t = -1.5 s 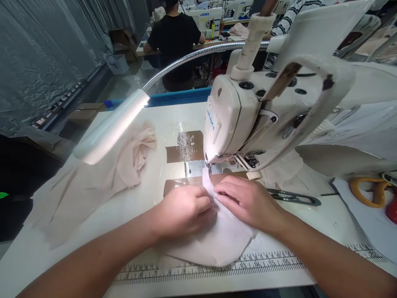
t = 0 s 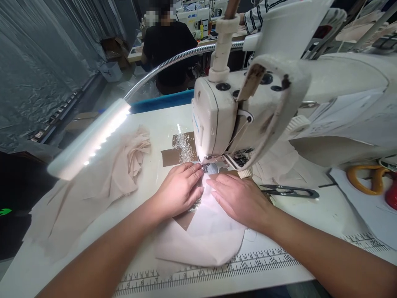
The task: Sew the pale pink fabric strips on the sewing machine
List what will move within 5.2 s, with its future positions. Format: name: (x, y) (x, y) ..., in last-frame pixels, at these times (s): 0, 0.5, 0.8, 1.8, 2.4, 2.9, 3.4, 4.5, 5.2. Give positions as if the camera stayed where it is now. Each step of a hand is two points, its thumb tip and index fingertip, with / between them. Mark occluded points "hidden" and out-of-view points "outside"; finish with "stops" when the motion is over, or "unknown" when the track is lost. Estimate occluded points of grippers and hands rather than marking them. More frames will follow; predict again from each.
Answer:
left hand: (203, 187)/(205, 172) (208, 195)/(207, 192) (203, 192)/(201, 196) (199, 192)/(207, 187) (198, 192)/(201, 190) (208, 197)/(208, 187) (206, 196)/(207, 182) (205, 189)/(204, 190) (200, 187)/(201, 193)
right hand: (217, 189)/(208, 184) (222, 182)/(215, 185) (221, 184)/(215, 187) (222, 188)/(214, 191) (222, 188)/(214, 190) (225, 188)/(211, 184) (224, 189)/(212, 183) (221, 180)/(215, 185) (219, 181)/(210, 184)

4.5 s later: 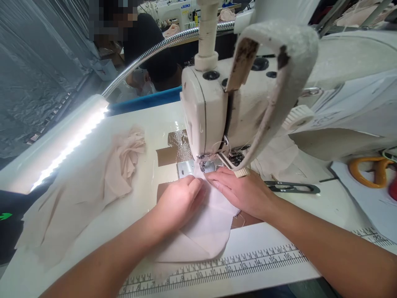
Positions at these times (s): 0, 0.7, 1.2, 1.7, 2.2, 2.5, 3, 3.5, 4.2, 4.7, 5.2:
pale pink fabric piece: (200, 225) (198, 224) (198, 224) (199, 223) (199, 224) (199, 224) (194, 220) (194, 220) (193, 219) (188, 215) (197, 188)
left hand: (201, 189)/(200, 189) (196, 187)/(197, 193) (195, 187)/(198, 192) (200, 189)/(202, 189) (200, 190)/(206, 181) (201, 193)/(205, 180) (198, 191)/(201, 175) (195, 190)/(204, 180) (196, 190)/(204, 179) (190, 184)/(202, 173) (201, 223)/(209, 205)
right hand: (218, 179)/(212, 184) (216, 179)/(206, 183) (216, 184)/(208, 188) (220, 184)/(211, 185) (224, 184)/(213, 185) (221, 184)/(213, 186) (219, 183)/(209, 182) (220, 187)/(213, 189) (223, 188)/(221, 198) (214, 188)/(212, 192) (220, 188)/(211, 192)

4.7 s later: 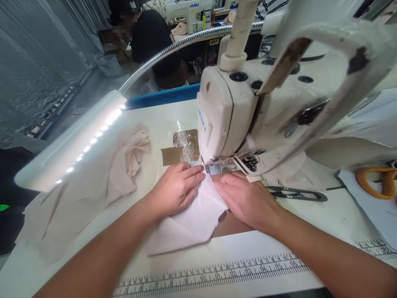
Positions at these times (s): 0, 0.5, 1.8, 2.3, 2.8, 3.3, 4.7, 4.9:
pale pink fabric piece: (194, 217) (203, 190) (197, 207) (197, 182) (197, 181) stops
left hand: (196, 185)/(208, 174) (208, 226)/(215, 207) (205, 196)/(209, 183) (196, 209)/(208, 206) (200, 211)/(210, 210) (212, 203)/(214, 200) (209, 202)/(216, 206) (209, 203)/(214, 209)
right hand: (221, 190)/(218, 195) (227, 191)/(217, 194) (228, 190)/(218, 192) (225, 210)/(219, 210) (270, 269)/(282, 284) (251, 219)/(257, 228) (239, 209)/(225, 201) (238, 209)/(224, 201)

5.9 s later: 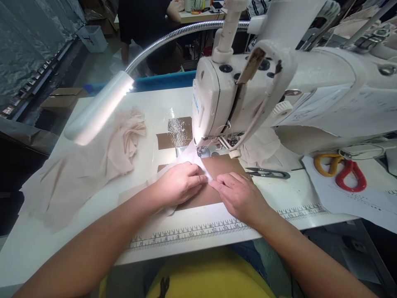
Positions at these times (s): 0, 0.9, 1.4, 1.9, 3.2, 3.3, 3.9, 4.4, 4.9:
pale pink fabric piece: (188, 161) (187, 161) (187, 161) (186, 160) (185, 152) (185, 151) (184, 155) stops
left hand: (204, 183)/(207, 180) (204, 185)/(208, 181) (205, 184)/(209, 180) (203, 184)/(208, 178) (196, 174)/(201, 165) (194, 173)/(201, 166) (196, 179)/(204, 176) stops
right hand: (223, 186)/(212, 186) (223, 186)/(211, 184) (225, 184)/(211, 180) (225, 185)/(211, 182) (219, 183)/(208, 180) (218, 183)/(207, 180) (219, 178)/(208, 174) (218, 181)/(206, 178) (220, 179)/(208, 178)

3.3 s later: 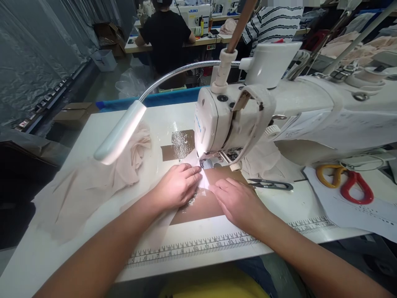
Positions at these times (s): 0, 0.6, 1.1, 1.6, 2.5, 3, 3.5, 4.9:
pale pink fabric piece: (188, 163) (188, 167) (189, 166) (189, 167) (187, 165) (184, 163) (184, 162) (175, 159)
left hand: (198, 184)/(204, 177) (199, 191)/(207, 188) (199, 189)/(209, 185) (201, 190)/(209, 188) (200, 186)/(206, 177) (193, 182)/(203, 176) (191, 182)/(202, 175) (192, 177)/(204, 171)
right hand: (221, 194)/(211, 191) (222, 190)/(211, 186) (221, 192)/(209, 189) (223, 191)/(211, 190) (219, 191)/(208, 188) (219, 190)/(208, 190) (217, 188)/(206, 187) (216, 176)/(204, 172)

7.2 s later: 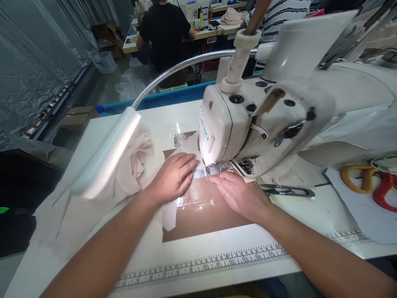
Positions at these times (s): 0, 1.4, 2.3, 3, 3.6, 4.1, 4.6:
pale pink fabric piece: (177, 166) (190, 225) (193, 224) (188, 212) (187, 245) stops
left hand: (193, 175)/(199, 168) (205, 199)/(206, 183) (207, 199)/(207, 185) (205, 205)/(196, 196) (158, 259)/(168, 272) (149, 251)/(155, 236) (143, 251)/(148, 238)
right hand: (221, 184)/(208, 179) (221, 190)/(207, 186) (222, 187)/(209, 182) (222, 185)/(210, 182) (218, 193)/(209, 187) (215, 197)/(216, 202) (227, 213)/(228, 208)

